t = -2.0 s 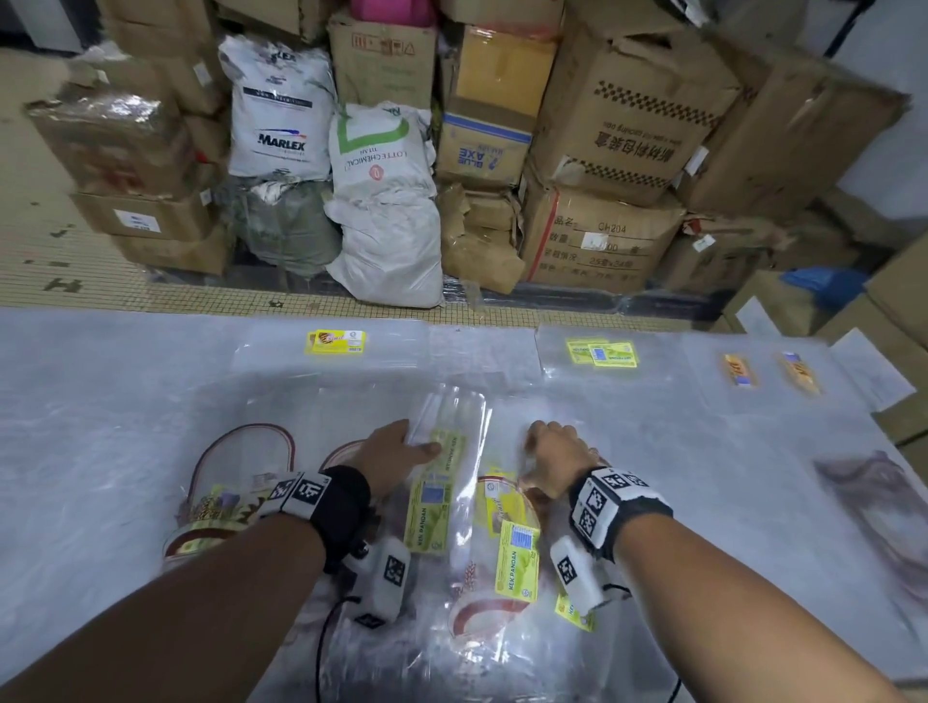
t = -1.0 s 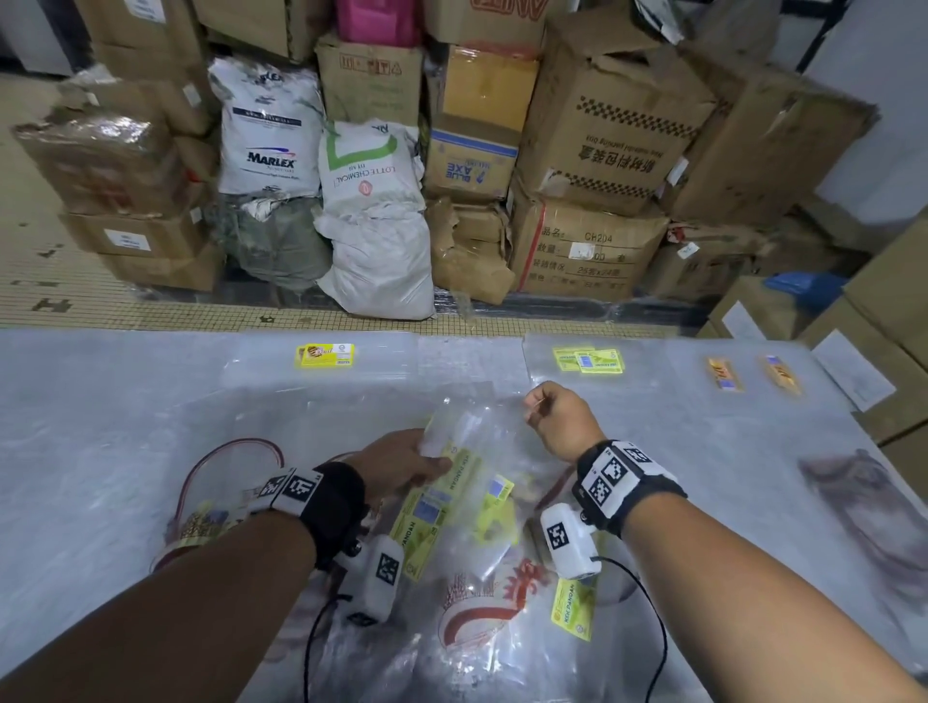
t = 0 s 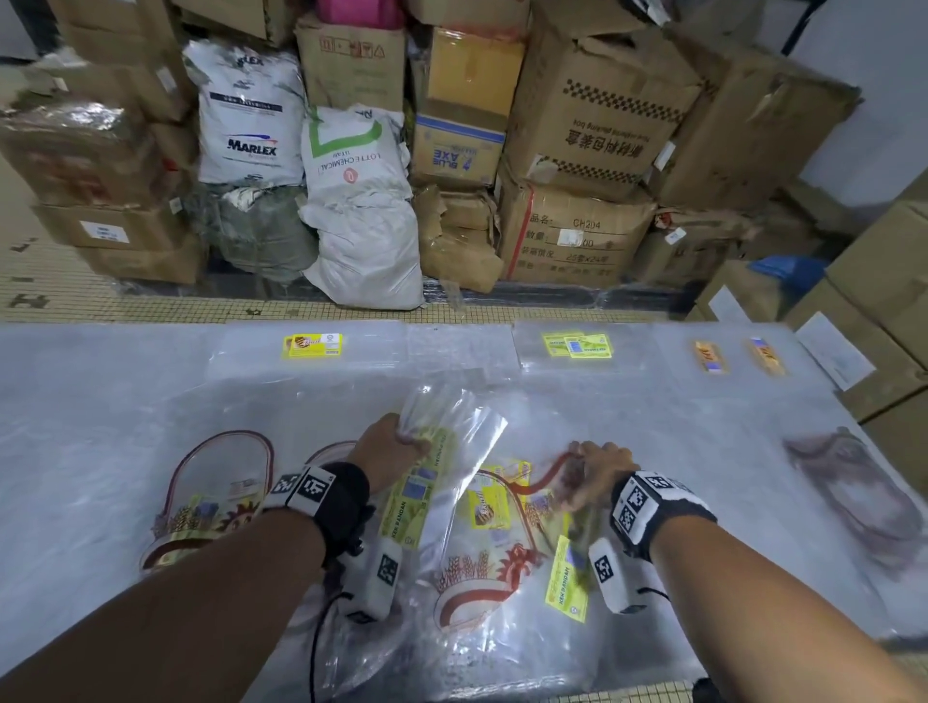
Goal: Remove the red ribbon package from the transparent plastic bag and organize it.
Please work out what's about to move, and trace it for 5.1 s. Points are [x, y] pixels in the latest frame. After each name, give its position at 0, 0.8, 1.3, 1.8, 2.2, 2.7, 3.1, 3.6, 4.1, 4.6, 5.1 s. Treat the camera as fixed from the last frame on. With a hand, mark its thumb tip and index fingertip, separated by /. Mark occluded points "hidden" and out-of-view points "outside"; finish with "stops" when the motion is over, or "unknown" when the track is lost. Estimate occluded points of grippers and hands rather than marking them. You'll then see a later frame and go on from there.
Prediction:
bunch of clear bags with green labels: [420, 484] [453, 485] [447, 487] [449, 479] [453, 463] [477, 391] [478, 366] [480, 382] [475, 391] [419, 356] [381, 406]
clear bag with green label: [568, 577] [515, 508] [508, 492] hidden hidden hidden hidden hidden hidden hidden hidden
left hand: [426, 443]/[412, 439] [470, 446]/[464, 444] [477, 448]/[468, 442] [470, 446]/[458, 434] [463, 417]/[438, 419] [474, 352]/[459, 358] [478, 345]/[456, 338] [471, 374]/[461, 367] [467, 393]/[449, 380] [391, 356]/[386, 347] [323, 394]/[342, 383]
right hand: [565, 503]/[580, 446] [548, 427]/[533, 420] [544, 408]/[533, 404] [505, 398]/[500, 389] [511, 363]/[517, 369] [504, 355]/[515, 356] [508, 331]/[515, 338] [499, 366]/[504, 360] [483, 386]/[488, 374] [439, 358]/[455, 347] [422, 416]/[426, 381]

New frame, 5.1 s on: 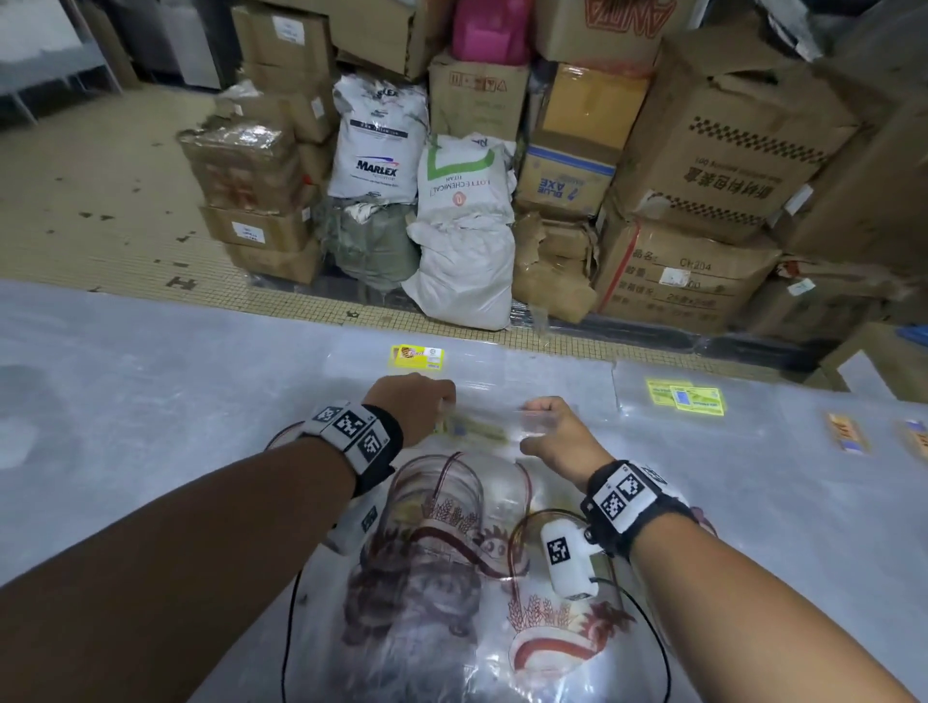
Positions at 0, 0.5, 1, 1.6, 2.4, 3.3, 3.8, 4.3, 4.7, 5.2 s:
bunch of clear bags with green labels: [480, 428] [481, 444] [467, 444] [473, 435] [597, 384] [671, 390] [671, 404] [684, 400] [691, 401] [691, 401]
stack of clear red-printed bags: [663, 606] [663, 606] [663, 606] [663, 606] [663, 606] [663, 606] [663, 606] [663, 606] [663, 606] [664, 558]
left hand: [429, 407]/[446, 399] [461, 434]/[450, 420] [416, 438]/[393, 405] [418, 433]/[407, 405] [544, 357]/[535, 358] [627, 368]/[615, 364] [630, 379]/[620, 386] [644, 365]/[620, 357] [606, 392]/[605, 387] [566, 470]/[559, 451]
right hand: [519, 445]/[526, 409] [510, 438]/[519, 432] [528, 436]/[531, 426] [532, 436]/[549, 416] [666, 393]/[684, 379] [751, 377]/[758, 366] [739, 397]/[749, 396] [740, 379]/[748, 371] [667, 418]/[666, 408] [680, 524]/[695, 493]

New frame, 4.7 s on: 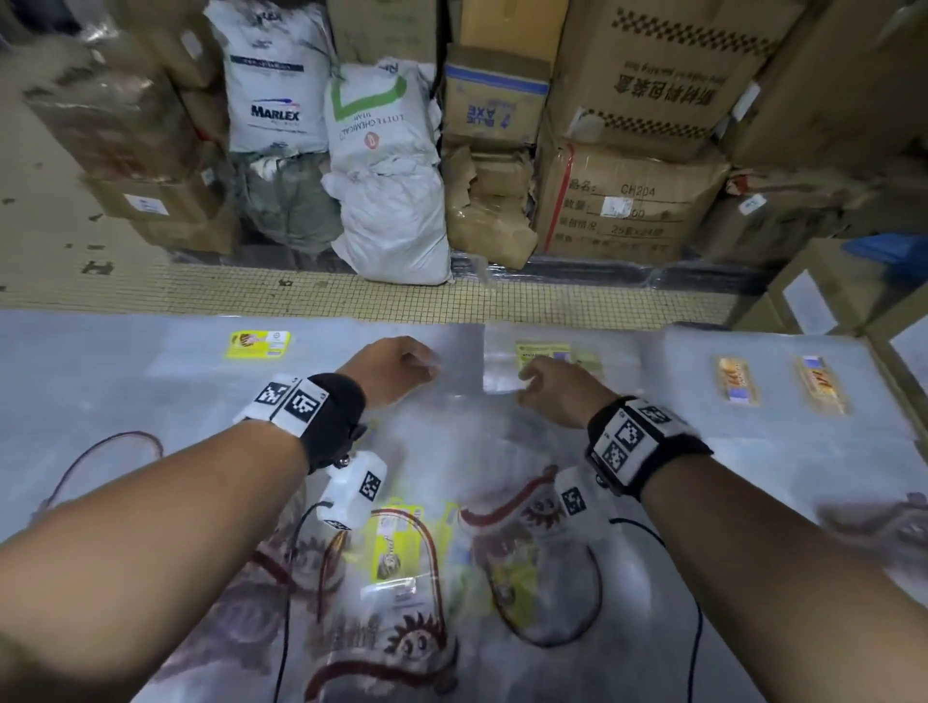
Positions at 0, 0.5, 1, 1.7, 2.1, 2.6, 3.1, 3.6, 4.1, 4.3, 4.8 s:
stack of clear red-printed bags: [531, 551] [530, 537] [532, 535] [490, 489] [451, 443] [409, 428] [338, 502] [286, 525] [264, 511] [277, 504] [302, 491]
clear red-printed bag: [384, 616] [384, 616] [384, 616] [384, 616] [384, 616] [384, 616] [384, 616] [384, 616] [145, 560] [149, 555] [69, 506]
left hand: [433, 372]/[434, 366] [380, 470]/[383, 445] [396, 493]/[395, 471] [415, 490]/[392, 462] [395, 462]/[397, 488] [304, 410]/[374, 450] [267, 474]/[287, 477] [214, 500]/[217, 514] [116, 507]/[70, 477] [105, 524]/[69, 499] [27, 460]/[22, 456]
right hand: [516, 391]/[523, 376] [526, 508]/[551, 469] [538, 514]/[579, 485] [495, 466]/[511, 459] [451, 428]/[458, 409] [413, 419]/[424, 400] [336, 498]/[342, 474] [300, 501]/[317, 487] [275, 488]/[269, 473] [281, 481]/[280, 465] [313, 467]/[302, 452]

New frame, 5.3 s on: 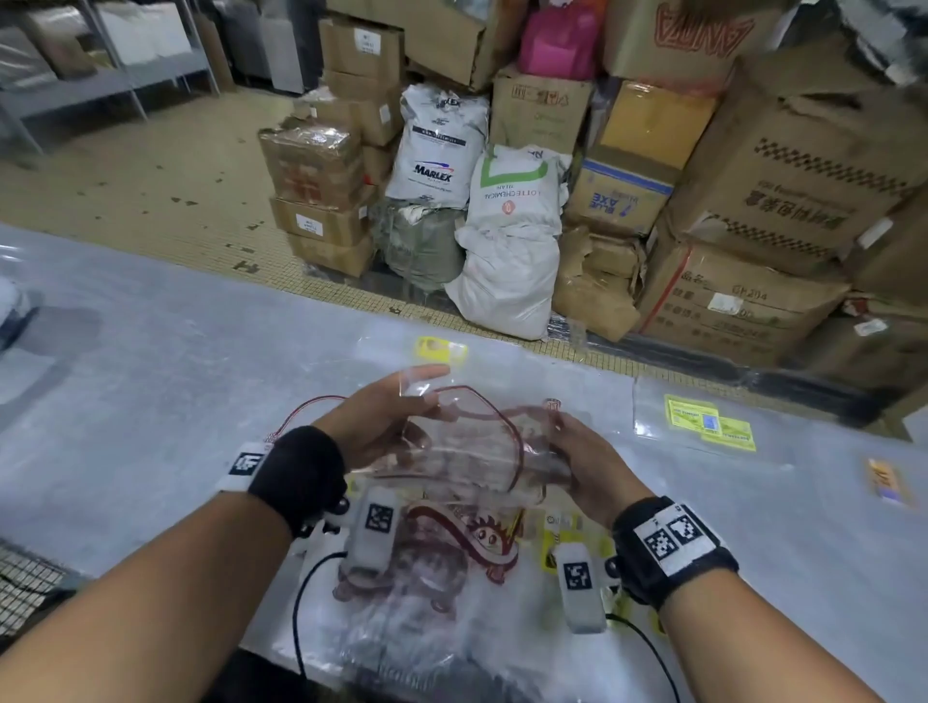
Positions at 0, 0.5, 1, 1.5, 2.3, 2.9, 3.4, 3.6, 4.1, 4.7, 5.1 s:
stack of clear red-printed bags: [486, 449] [536, 485] [582, 533] [576, 547] [566, 541] [558, 547] [581, 563] [580, 562] [557, 551] [574, 548] [572, 546]
clear red-printed bag: [304, 420] [304, 420] [304, 420] [304, 420] [304, 420] [304, 420] [310, 431] [303, 439] [384, 442] hidden hidden
clear red-printed bag: hidden [454, 509] [454, 509] [441, 467] [553, 528] hidden hidden hidden hidden hidden hidden
left hand: [442, 396]/[450, 372] [438, 437]/[418, 428] [393, 465]/[383, 439] [402, 394]/[411, 392] [505, 471]/[509, 475] [502, 493]/[507, 485] [339, 441]/[316, 419] [330, 453]/[306, 462] [394, 439]/[406, 431] [590, 526]/[580, 533] [485, 464]/[469, 444]
right hand: [540, 418]/[518, 414] [581, 443]/[562, 432] [633, 492]/[613, 471] [633, 507]/[614, 489] [615, 504]/[599, 496] [622, 471]/[598, 483] [620, 508]/[623, 505] [610, 505]/[619, 504] [601, 498]/[598, 499] [646, 474]/[604, 498] [610, 503]/[626, 500]

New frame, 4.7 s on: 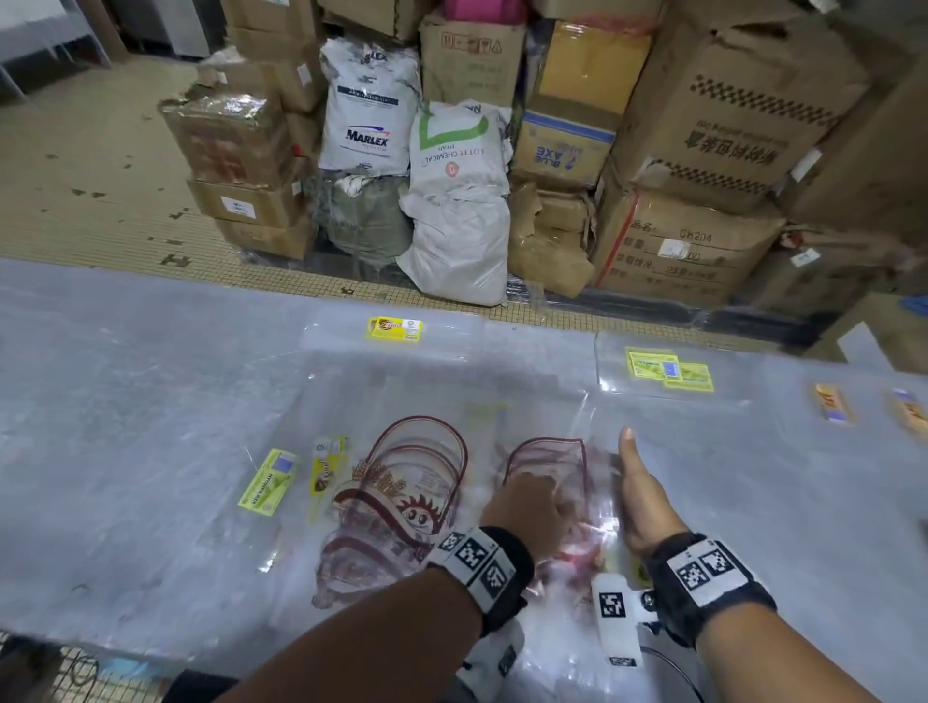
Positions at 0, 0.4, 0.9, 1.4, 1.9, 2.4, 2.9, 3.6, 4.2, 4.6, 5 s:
stack of clear red-printed bags: [551, 515] [549, 510] [553, 503] [544, 502] [540, 499] [568, 504] [563, 508] [559, 513] [574, 526] [572, 523] [564, 520]
clear red-printed bag: [403, 486] [420, 475] [374, 470] [491, 413] [533, 488] hidden hidden hidden hidden hidden hidden
clear red-printed bag: hidden hidden [409, 562] [409, 562] [409, 562] [424, 524] [389, 502] [569, 527] hidden hidden hidden
clear red-printed bag: hidden hidden hidden hidden hidden hidden hidden hidden [424, 505] [386, 510] [411, 474]
left hand: [565, 491]/[556, 498] [453, 443]/[435, 425] [351, 431]/[340, 424] [485, 384]/[482, 369] [494, 472]/[489, 459] [412, 460]/[374, 426] [366, 433]/[343, 400] [510, 422]/[491, 391] [434, 443]/[400, 415] [374, 441]/[341, 408] [426, 388]/[438, 382]
right hand: [615, 431]/[576, 459] [582, 463]/[598, 457] [587, 463]/[586, 461] [586, 451]/[582, 454] [633, 434]/[590, 455] [615, 474]/[608, 474] [611, 480]/[607, 482] [607, 463]/[592, 478] [616, 494]/[615, 487] [615, 489]/[616, 485] [610, 483]/[616, 484]

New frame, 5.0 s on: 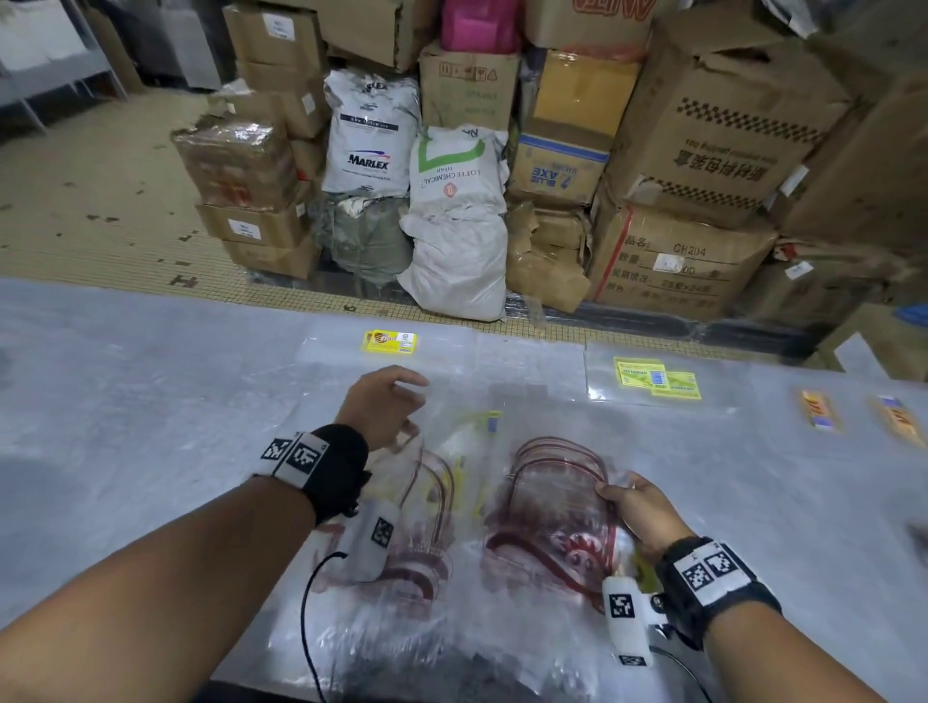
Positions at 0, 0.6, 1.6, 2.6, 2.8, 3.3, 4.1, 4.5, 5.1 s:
clear red-printed bag: [399, 478] [559, 472] hidden hidden hidden hidden hidden hidden hidden
clear red-printed bag: hidden [299, 455] [282, 414] [416, 490] [502, 491] hidden hidden hidden hidden
clear red-printed bag: hidden hidden [396, 502] [396, 502] [396, 502] [396, 502] [366, 488] [355, 488] [505, 512]
left hand: [414, 395]/[426, 390] [575, 414]/[586, 407] [365, 407]/[353, 388] [451, 430]/[458, 418] [535, 480]/[541, 468] [624, 558]/[593, 568] [380, 457]/[341, 418] [431, 489]/[410, 481] [531, 467]/[533, 464]
right hand: [596, 488]/[601, 489] [592, 480]/[588, 470] [599, 494]/[619, 491] [576, 486]/[579, 475] [575, 482]/[572, 477] [589, 480]/[580, 479] [604, 480]/[597, 482] [598, 480]/[592, 482] [590, 478]/[576, 477]

